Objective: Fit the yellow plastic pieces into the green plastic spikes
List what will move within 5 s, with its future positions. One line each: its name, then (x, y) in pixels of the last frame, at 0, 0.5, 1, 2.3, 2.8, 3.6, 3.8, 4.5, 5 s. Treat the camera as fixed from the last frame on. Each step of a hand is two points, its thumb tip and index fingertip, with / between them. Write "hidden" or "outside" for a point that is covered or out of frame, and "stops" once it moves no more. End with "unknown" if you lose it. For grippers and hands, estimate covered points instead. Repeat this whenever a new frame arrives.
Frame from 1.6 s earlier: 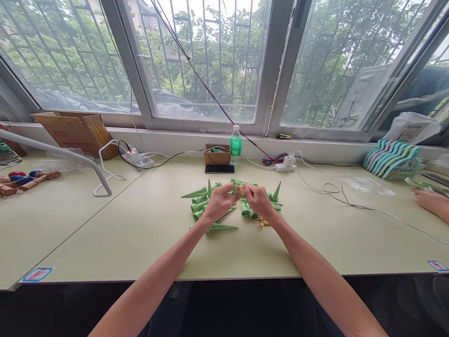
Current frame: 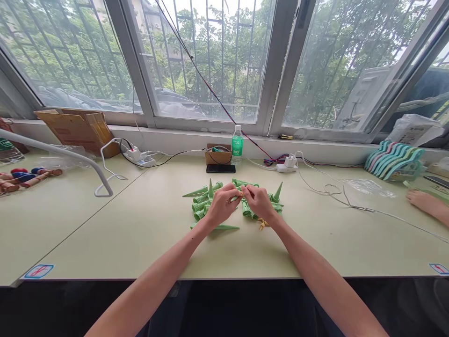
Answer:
left hand: (243, 196)/(242, 200) (242, 196)/(242, 200) (243, 197)/(243, 200) (244, 198)/(243, 200) (242, 198)/(243, 203) (241, 198)/(243, 204) (242, 198)/(243, 204) (244, 194)/(242, 190) (245, 195)/(242, 191)

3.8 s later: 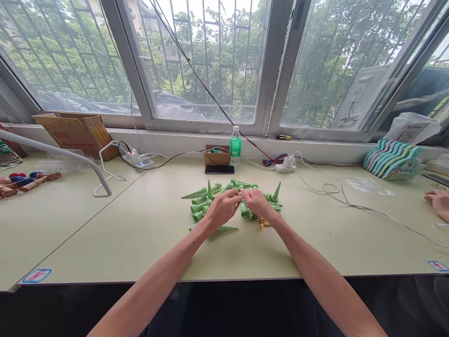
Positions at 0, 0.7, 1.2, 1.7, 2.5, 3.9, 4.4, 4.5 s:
green plastic spike: hidden (229, 192) (229, 192) (228, 185) hidden (238, 198) stops
left hand: (240, 199)/(242, 205) (243, 195)/(241, 191) (244, 196)/(241, 191) (238, 191)/(231, 187) (241, 206)/(235, 208) (237, 205)/(235, 205) (237, 206)/(232, 209) (237, 206)/(232, 209)
right hand: (241, 190)/(252, 201) (241, 187)/(251, 200) (240, 187)/(249, 200) (254, 179)/(258, 191) (250, 181)/(254, 193) (243, 197)/(244, 200) (242, 203)/(246, 206) (241, 204)/(246, 206)

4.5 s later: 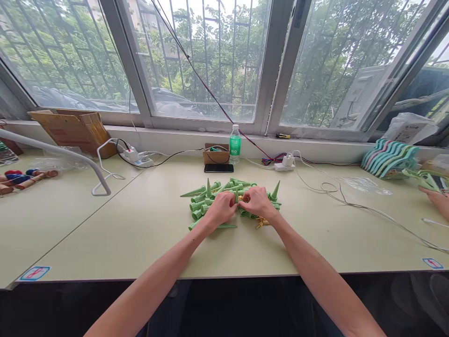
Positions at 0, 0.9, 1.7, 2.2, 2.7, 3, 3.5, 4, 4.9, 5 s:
green plastic spike: (236, 198) (236, 198) (231, 194) (228, 191) (247, 190) (248, 188) (249, 183) (241, 186) (228, 179) (228, 178)
left hand: (236, 205)/(231, 208) (236, 204)/(230, 208) (237, 197)/(231, 202) (235, 191)/(229, 198) (239, 198)/(233, 203) (238, 202)/(237, 200) (236, 194)/(236, 197) (246, 199)/(245, 195) (236, 185)/(234, 187) (236, 185)/(234, 187)
right hand: (240, 202)/(245, 205) (240, 204)/(246, 209) (242, 203)/(247, 208) (242, 195)/(246, 201) (248, 184)/(249, 190) (247, 183)/(249, 188) (246, 183)/(249, 185) (241, 186)/(242, 191) (247, 190)/(248, 196) (247, 191)/(248, 197)

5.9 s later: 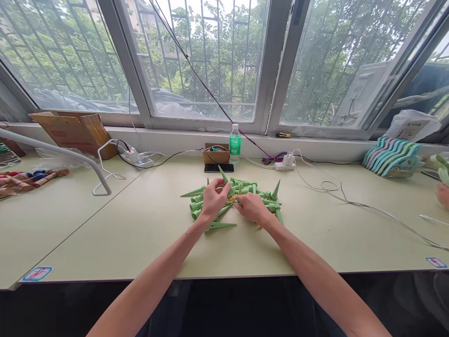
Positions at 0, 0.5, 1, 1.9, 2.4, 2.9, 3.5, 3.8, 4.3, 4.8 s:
small yellow plastic piece: hidden (234, 201) (234, 203) (234, 195) (238, 187) stops
right hand: (236, 202)/(233, 199) (237, 204)/(233, 204) (235, 205)/(234, 204) (235, 194)/(236, 200) (241, 186)/(239, 190) (240, 186)/(238, 190) (238, 188)/(237, 192) stops

